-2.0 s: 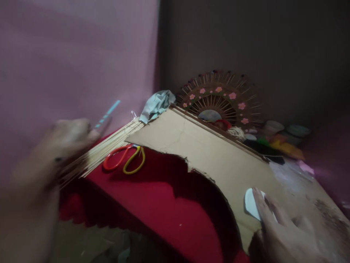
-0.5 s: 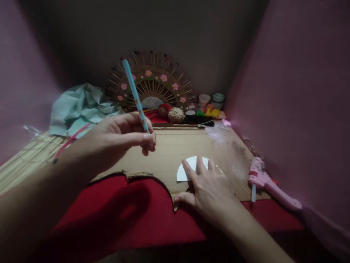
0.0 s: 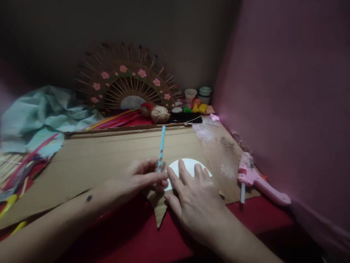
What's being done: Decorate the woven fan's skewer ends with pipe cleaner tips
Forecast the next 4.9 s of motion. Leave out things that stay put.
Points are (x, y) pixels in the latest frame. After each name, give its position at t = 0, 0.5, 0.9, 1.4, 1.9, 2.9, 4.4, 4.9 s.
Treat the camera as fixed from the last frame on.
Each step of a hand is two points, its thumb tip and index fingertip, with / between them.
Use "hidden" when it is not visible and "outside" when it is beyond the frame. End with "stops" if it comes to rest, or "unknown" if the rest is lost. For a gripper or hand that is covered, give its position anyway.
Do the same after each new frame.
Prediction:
light blue pen: (161, 155) (169, 143) (202, 138) (207, 143) (207, 143) (207, 143) (207, 141) (197, 135)
left hand: (170, 173)/(167, 177) (180, 163)/(177, 161) (216, 156)/(209, 151) (217, 158)/(212, 156) (218, 159)/(211, 157) (217, 159)/(211, 156) (216, 158)/(211, 154) (209, 152)/(201, 150)
right hand: (166, 193)/(168, 167) (166, 197)/(171, 172) (165, 196)/(173, 176) (165, 196)/(175, 184) stops

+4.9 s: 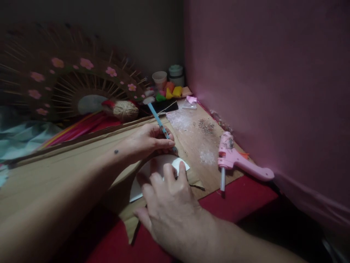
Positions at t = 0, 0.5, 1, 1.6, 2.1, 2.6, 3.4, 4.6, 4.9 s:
light blue pen: (163, 129) (147, 131) (135, 133) (121, 139) (113, 145) (102, 155) (92, 191) (101, 204) (98, 218)
left hand: (179, 145)/(173, 144) (164, 143)/(160, 145) (156, 146)/(152, 147) (144, 151)/(139, 152) (136, 156)/(133, 158) (128, 164)/(126, 167) (120, 188)/(122, 190) (114, 202)/(118, 208) (111, 214)/(116, 219)
right hand: (136, 209)/(150, 190) (136, 209)/(147, 181) (137, 209)/(144, 175) (138, 207)/(141, 173) (137, 208)/(140, 172) (138, 208)/(141, 173) (138, 208)/(138, 177) (142, 194)/(143, 177) (142, 194)/(143, 178)

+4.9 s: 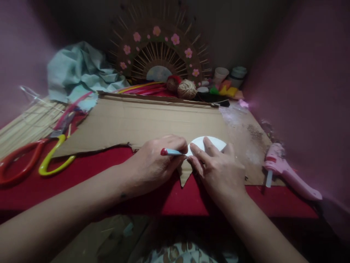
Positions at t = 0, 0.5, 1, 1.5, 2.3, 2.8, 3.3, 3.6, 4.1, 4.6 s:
light blue pen: (174, 153) (167, 127) (171, 136) (165, 147) (164, 133) (164, 135) (167, 138) (160, 154) (158, 155) (168, 128)
left hand: (187, 153)/(183, 160) (186, 142)/(184, 145) (187, 145)/(185, 146) (185, 152)/(183, 157) (185, 146)/(182, 150) (186, 143)/(183, 144) (187, 144)/(185, 146) (183, 155)/(181, 159) (183, 159)/(180, 162) (185, 146)/(182, 151)

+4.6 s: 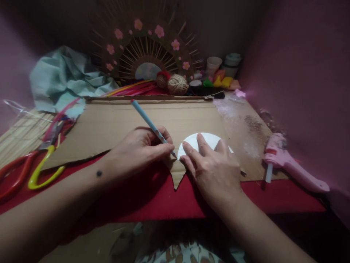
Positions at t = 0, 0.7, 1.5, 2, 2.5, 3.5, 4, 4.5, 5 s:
light blue pen: (154, 129) (173, 114) (191, 107) (206, 104) (225, 104) (250, 115) (261, 125) (262, 128) (207, 88)
left hand: (174, 147)/(171, 152) (181, 131)/(177, 134) (194, 123)/(188, 127) (204, 118)/(199, 122) (216, 119)/(212, 121) (241, 129)/(232, 132) (249, 140)/(238, 139) (253, 143)/(244, 146) (229, 117)/(225, 119)

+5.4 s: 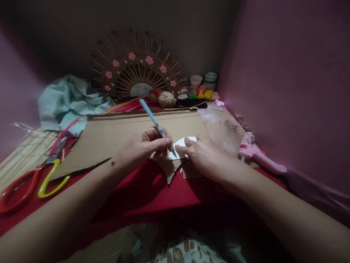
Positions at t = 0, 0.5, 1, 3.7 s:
light blue pen: (158, 127) (163, 139) (164, 139) (192, 161)
left hand: (174, 140)/(171, 143) (174, 151)/(172, 156) (173, 151)/(173, 156) (203, 159)/(210, 153)
right hand: (186, 153)/(179, 152) (197, 151)/(184, 153) (199, 148)/(180, 154) (190, 148)/(175, 152)

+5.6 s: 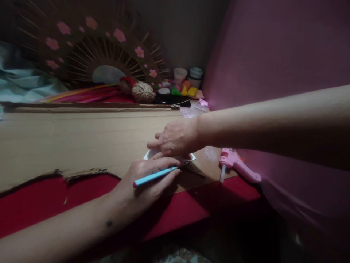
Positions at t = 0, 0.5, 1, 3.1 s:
light blue pen: (160, 174) (146, 177) (128, 187) (113, 188)
left hand: (180, 171)/(186, 166) (163, 176)/(170, 169) (147, 184)/(160, 176) (142, 188)/(152, 178)
right hand: (163, 165)/(160, 160) (154, 158)/(150, 150) (181, 155)/(148, 165) (166, 166)/(145, 165)

